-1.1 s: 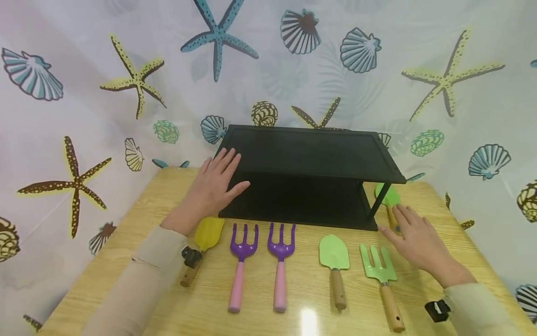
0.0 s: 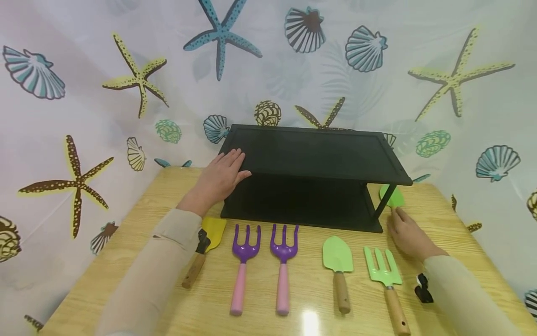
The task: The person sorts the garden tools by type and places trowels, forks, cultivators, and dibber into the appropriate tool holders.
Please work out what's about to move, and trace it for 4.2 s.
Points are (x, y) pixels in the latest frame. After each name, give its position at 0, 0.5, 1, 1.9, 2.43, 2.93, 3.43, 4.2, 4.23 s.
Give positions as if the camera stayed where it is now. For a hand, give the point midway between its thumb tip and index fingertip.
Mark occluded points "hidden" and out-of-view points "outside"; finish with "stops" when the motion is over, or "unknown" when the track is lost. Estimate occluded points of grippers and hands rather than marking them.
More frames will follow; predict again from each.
green trowel with yellow and blue handle: (394, 204) (392, 203) (393, 203) (408, 199) (421, 178) (421, 158) (391, 146) (375, 147) (376, 147)
right hand: (386, 214) (383, 212) (387, 214) (404, 207) (418, 189) (418, 170) (391, 160) (374, 159) (373, 159)

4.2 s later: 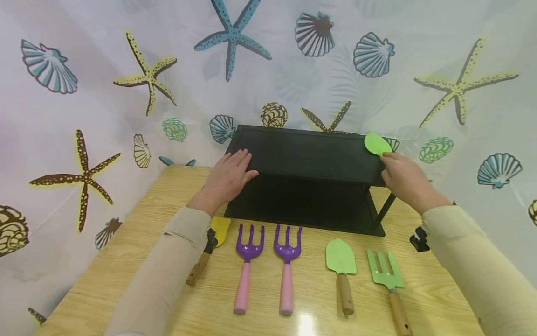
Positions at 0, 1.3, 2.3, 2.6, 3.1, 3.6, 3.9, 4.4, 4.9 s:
light green fork with wooden handle: (392, 287) (392, 287) (392, 287) (392, 287) (392, 287) (392, 287) (390, 281) (390, 279) (394, 270)
right hand: (379, 162) (409, 175) (418, 237) (406, 255) (387, 275) (378, 293) (382, 295) (388, 290) (393, 278)

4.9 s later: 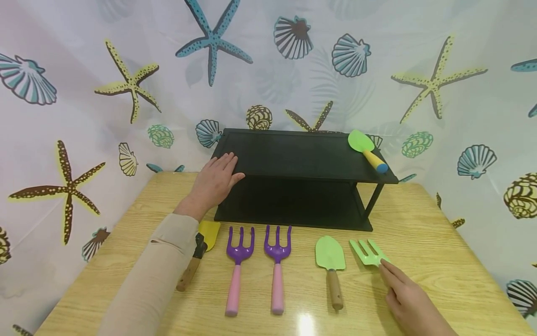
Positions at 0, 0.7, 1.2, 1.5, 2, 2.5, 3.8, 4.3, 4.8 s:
light green fork with wooden handle: (378, 263) (377, 248) (368, 233) (365, 229) (360, 222) (354, 214) (347, 201) stops
right hand: (379, 272) (380, 257) (371, 243) (367, 236) (360, 228) (353, 220) (342, 208) stops

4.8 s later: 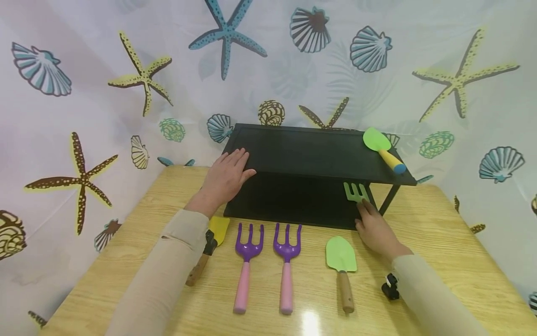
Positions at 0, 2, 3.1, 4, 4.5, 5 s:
light green trowel with wooden handle: (341, 269) (341, 269) (347, 263) (349, 260) (349, 258) (354, 246)
right hand: (355, 209) (352, 256) (348, 276) (349, 269) (351, 264) (356, 256)

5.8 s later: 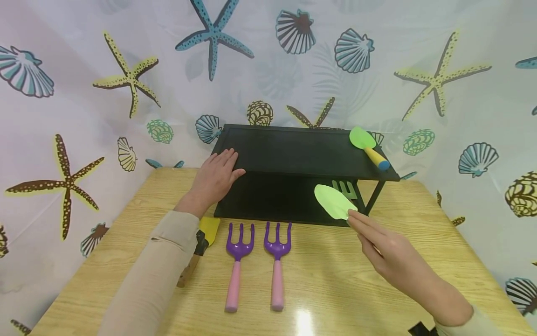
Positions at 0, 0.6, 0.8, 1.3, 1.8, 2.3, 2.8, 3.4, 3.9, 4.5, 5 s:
light green trowel with wooden handle: (346, 213) (345, 188) (346, 177) (340, 161) (333, 151) (329, 144) stops
right hand: (350, 225) (347, 202) (347, 192) (339, 173) (331, 166) (328, 158) (324, 157) (322, 156) (316, 147) (336, 139) (383, 137)

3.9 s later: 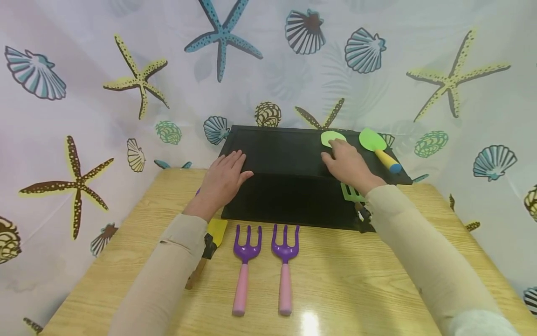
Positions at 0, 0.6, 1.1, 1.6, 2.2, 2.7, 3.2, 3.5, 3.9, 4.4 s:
right hand: (325, 148) (346, 141) (395, 138) (401, 165) (382, 171) (381, 174) (381, 177) (381, 178) (381, 182) (382, 176)

